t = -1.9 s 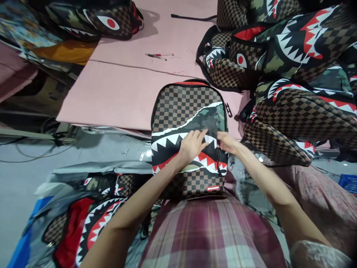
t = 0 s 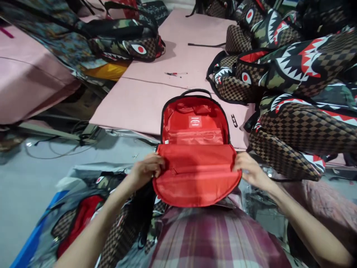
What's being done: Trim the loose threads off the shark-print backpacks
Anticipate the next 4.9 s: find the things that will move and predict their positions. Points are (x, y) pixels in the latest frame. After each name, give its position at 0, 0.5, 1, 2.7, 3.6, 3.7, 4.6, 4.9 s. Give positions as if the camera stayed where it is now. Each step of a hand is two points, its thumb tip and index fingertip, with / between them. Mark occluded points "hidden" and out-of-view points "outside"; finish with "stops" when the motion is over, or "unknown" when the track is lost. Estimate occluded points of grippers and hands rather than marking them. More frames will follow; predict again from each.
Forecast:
checkered and camo shark-print backpack with red lining: (196, 149) (198, 147) (200, 146) (204, 151) (208, 149) (211, 148) (202, 153) (202, 152)
left hand: (162, 166)/(157, 178) (165, 157)/(173, 164) (180, 175)/(176, 173) (213, 146)/(216, 143) unknown
right hand: (235, 169)/(233, 169) (233, 175)/(228, 176) (234, 176)/(230, 175) (218, 139)/(218, 140) (230, 138)/(228, 139) (221, 137)/(220, 135) (208, 145)/(202, 142) (198, 116)/(196, 115)

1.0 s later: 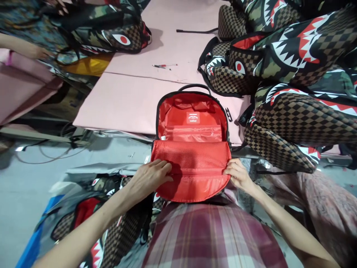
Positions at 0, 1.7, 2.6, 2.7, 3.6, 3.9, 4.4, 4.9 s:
checkered and camo shark-print backpack with red lining: (191, 145) (197, 149) (202, 147) (204, 146) (195, 152) (195, 151) (196, 150) (196, 146)
left hand: (171, 177)/(167, 175) (206, 144)/(210, 140) unknown
right hand: (227, 174)/(223, 174) (212, 136)/(211, 137) (224, 135)/(222, 135) (214, 133)/(213, 132) (201, 143)/(194, 141) (188, 112)/(187, 111) (194, 122)/(194, 122) (231, 93)/(228, 97)

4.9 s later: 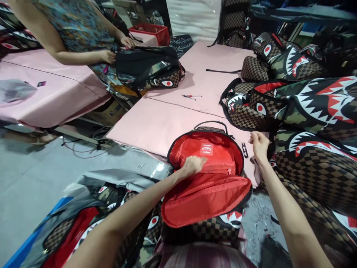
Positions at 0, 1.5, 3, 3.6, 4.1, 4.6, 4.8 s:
checkered and camo shark-print backpack with red lining: (206, 182) (207, 193) (215, 209) (206, 216) (179, 204) (173, 204) (169, 212)
left hand: (202, 163)/(201, 164) (189, 139)/(193, 138) (183, 201)/(184, 206) (207, 252)/(204, 251) (181, 201)/(179, 199) (162, 205)/(167, 198) (161, 216)/(156, 213)
right hand: (250, 135)/(247, 137) (236, 160)/(224, 152) (241, 219)/(245, 194) (234, 229)/(238, 207) (221, 210)/(218, 199) (186, 211)/(164, 201) (179, 214)/(162, 212)

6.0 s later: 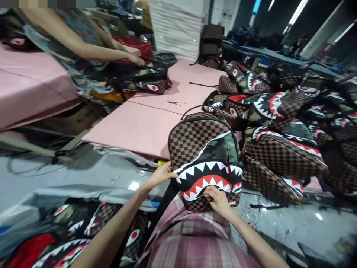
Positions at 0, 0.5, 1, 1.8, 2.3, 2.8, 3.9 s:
checkered and camo shark-print backpack with red lining: (205, 161) (197, 162) (191, 160) (192, 158) (199, 163) (198, 165) (208, 186)
right hand: (214, 200)/(205, 196) (216, 197)/(207, 193) (216, 198)/(207, 196) (214, 195)/(205, 193) (213, 195)/(204, 193) (215, 196)/(204, 194) (232, 167)/(227, 167)

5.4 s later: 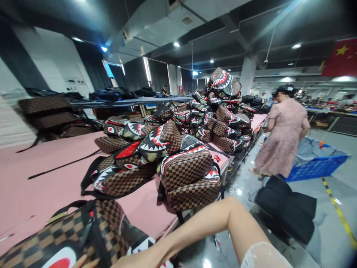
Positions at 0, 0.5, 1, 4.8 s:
checkered and camo shark-print backpack with red lining: hidden outside outside (101, 265)

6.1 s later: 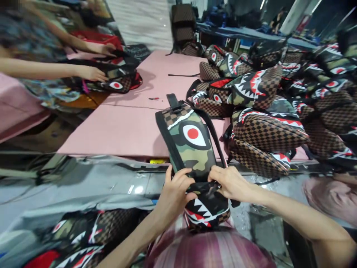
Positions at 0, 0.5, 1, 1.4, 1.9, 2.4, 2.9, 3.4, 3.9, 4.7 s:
checkered and camo shark-print backpack with red lining: (196, 164) (195, 157) (195, 157) (194, 159) (193, 160) (192, 161) (191, 162) (188, 164) (187, 164) (189, 166)
left hand: (195, 188)/(194, 185) (194, 189)/(197, 196) (192, 191)/(198, 189) (195, 187)/(192, 189) (193, 181)/(195, 183) (196, 186)/(195, 189) (189, 180)/(195, 181) (193, 190)/(192, 195) (188, 188)/(193, 191) (192, 192)/(193, 195)
right hand: (216, 184)/(211, 181) (215, 190)/(215, 194) (213, 189)/(214, 192) (213, 191)/(212, 193) (218, 195)/(211, 191) (218, 198)/(211, 193) (219, 199)/(211, 193) (217, 207)/(208, 201) (218, 207)/(208, 200) (220, 189)/(215, 183)

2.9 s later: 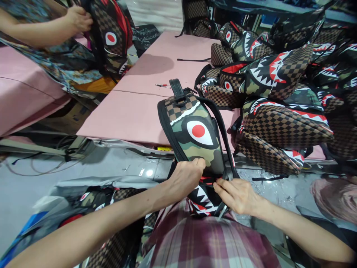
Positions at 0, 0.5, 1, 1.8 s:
left hand: (193, 171)/(199, 172) (196, 181)/(195, 186) (191, 179)/(196, 182) (195, 183)/(196, 186)
right hand: (223, 193)/(215, 186) (220, 201)/(211, 193) (221, 201)/(211, 192) (224, 183)/(219, 176)

